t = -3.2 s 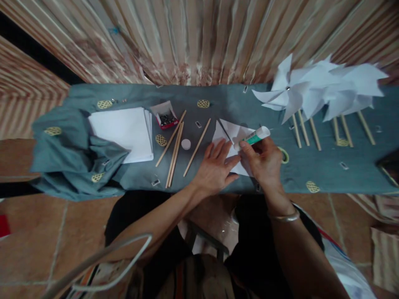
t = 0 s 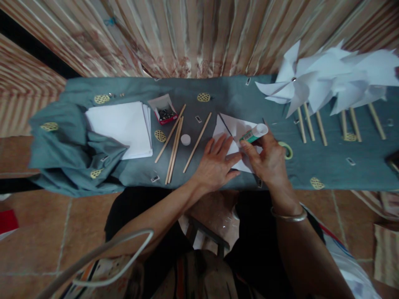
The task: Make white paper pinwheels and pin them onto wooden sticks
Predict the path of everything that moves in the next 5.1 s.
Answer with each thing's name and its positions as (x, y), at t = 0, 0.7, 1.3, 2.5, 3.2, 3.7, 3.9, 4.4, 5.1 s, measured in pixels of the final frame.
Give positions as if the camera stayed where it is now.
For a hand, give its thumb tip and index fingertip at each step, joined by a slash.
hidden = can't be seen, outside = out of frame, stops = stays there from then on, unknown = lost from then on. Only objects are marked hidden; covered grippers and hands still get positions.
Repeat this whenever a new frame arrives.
green and white glue stick: (254, 135) (249, 134) (285, 130) (241, 143) (238, 145) (227, 147) (222, 148) (193, 130) (197, 131)
white glue stick cap: (185, 140) (185, 140) (185, 140) (213, 147) (215, 149) (207, 153) (203, 155) (181, 139) (188, 144)
left hand: (238, 173)/(240, 156) (237, 173)/(240, 156) (237, 173)/(243, 153) (218, 155)/(213, 142) (218, 155)/(212, 143) (215, 159)/(214, 148) (212, 159)/(212, 151) (182, 140)/(182, 135) (169, 125)/(173, 123)
right hand: (242, 141)/(247, 138) (238, 140)/(243, 140) (282, 129)/(276, 131) (247, 143)/(241, 140) (238, 146)/(234, 144) (224, 151)/(223, 148) (215, 154)/(217, 150) (224, 142)/(222, 137) (230, 146)/(226, 142)

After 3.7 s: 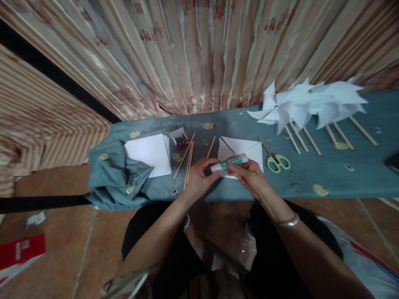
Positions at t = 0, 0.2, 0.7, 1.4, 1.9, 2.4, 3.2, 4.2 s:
green and white glue stick: (232, 162) (228, 163) (203, 150) (206, 151) stops
white glue stick cap: (216, 168) (212, 169) (194, 158) (200, 162) stops
left hand: (222, 172)/(221, 164) (220, 172)/(219, 166) (195, 159)/(195, 155) (185, 148)/(187, 146) (219, 174)/(219, 171) (240, 182)/(241, 177) (241, 183)/(241, 180) (240, 182)/(244, 180)
right hand: (228, 164)/(228, 163) (221, 167)/(223, 164) (227, 158)/(226, 154) (232, 160)/(230, 157) (248, 154)/(247, 153) (254, 164)/(249, 162) (253, 178)/(251, 177) (245, 169)/(243, 171)

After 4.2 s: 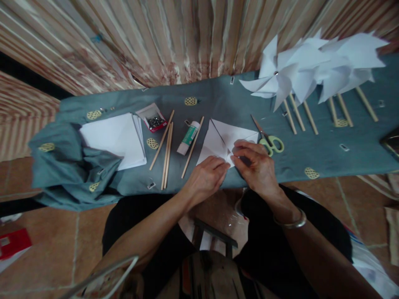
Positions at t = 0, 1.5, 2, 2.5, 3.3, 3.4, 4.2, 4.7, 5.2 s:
right hand: (233, 155)/(230, 157) (230, 154)/(229, 154) (231, 156)/(224, 151) (230, 155)/(227, 149) (233, 158)/(231, 155) (234, 158)/(230, 156) (234, 159)/(227, 156) (233, 159)/(225, 155) (231, 161)/(221, 152)

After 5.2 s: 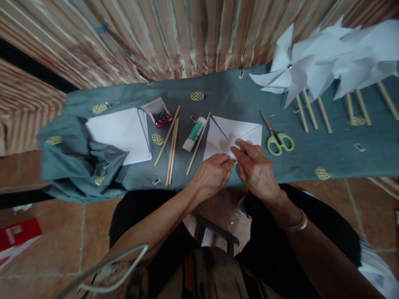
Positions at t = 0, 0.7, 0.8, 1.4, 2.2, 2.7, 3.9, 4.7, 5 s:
white paper square with diagonal cuts: (232, 143) (232, 142) (231, 142) (232, 144) (239, 147) (246, 153) (239, 152) stops
left hand: (233, 167)/(235, 165) (232, 168)/(234, 167) (232, 168)/(234, 167) (230, 168)/(234, 167) (218, 158)/(229, 154) (235, 165)/(244, 159) (229, 149)/(232, 130) (232, 151)/(232, 131) (234, 152)/(233, 130)
right hand: (237, 159)/(227, 149) (236, 158)/(229, 148) (236, 158)/(228, 148) (247, 142)/(242, 123) (266, 140)/(265, 131) unknown

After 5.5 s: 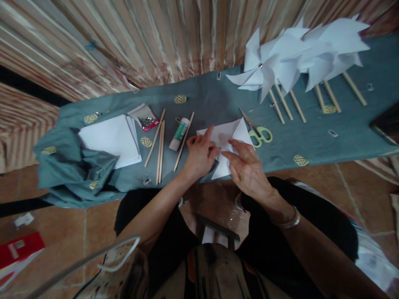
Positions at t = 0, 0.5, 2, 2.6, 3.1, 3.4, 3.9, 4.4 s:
white paper square with diagonal cuts: (221, 149) (221, 148) (222, 149) (226, 145) (220, 141) (220, 141) (219, 139) (218, 138)
left hand: (217, 148)/(215, 126) (220, 152)/(217, 128) (218, 153)/(218, 135) (229, 175)/(229, 171) (208, 162)/(210, 161) (214, 164)/(216, 160) (219, 164)/(221, 162) (217, 162)/(224, 152)
right hand: (231, 160)/(220, 154) (231, 160)/(220, 153) (232, 160)/(220, 153) (252, 147)/(245, 136) (243, 157)/(233, 149) (237, 162)/(228, 153) (234, 163)/(228, 159) (227, 150)/(227, 152)

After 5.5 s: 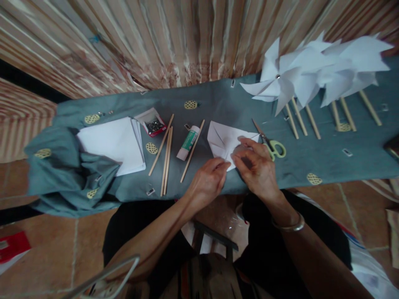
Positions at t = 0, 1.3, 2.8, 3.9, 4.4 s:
green and white glue stick: (190, 140) (190, 140) (190, 140) (190, 140) (181, 136)
left hand: (225, 172)/(232, 165) (225, 173)/(232, 166) (214, 162)/(222, 156) (181, 153)/(194, 137) (185, 155)/(190, 136)
right hand: (234, 156)/(233, 158) (231, 165)/(222, 152) (253, 151)/(247, 139) (251, 161)/(245, 147) (249, 158)/(244, 146)

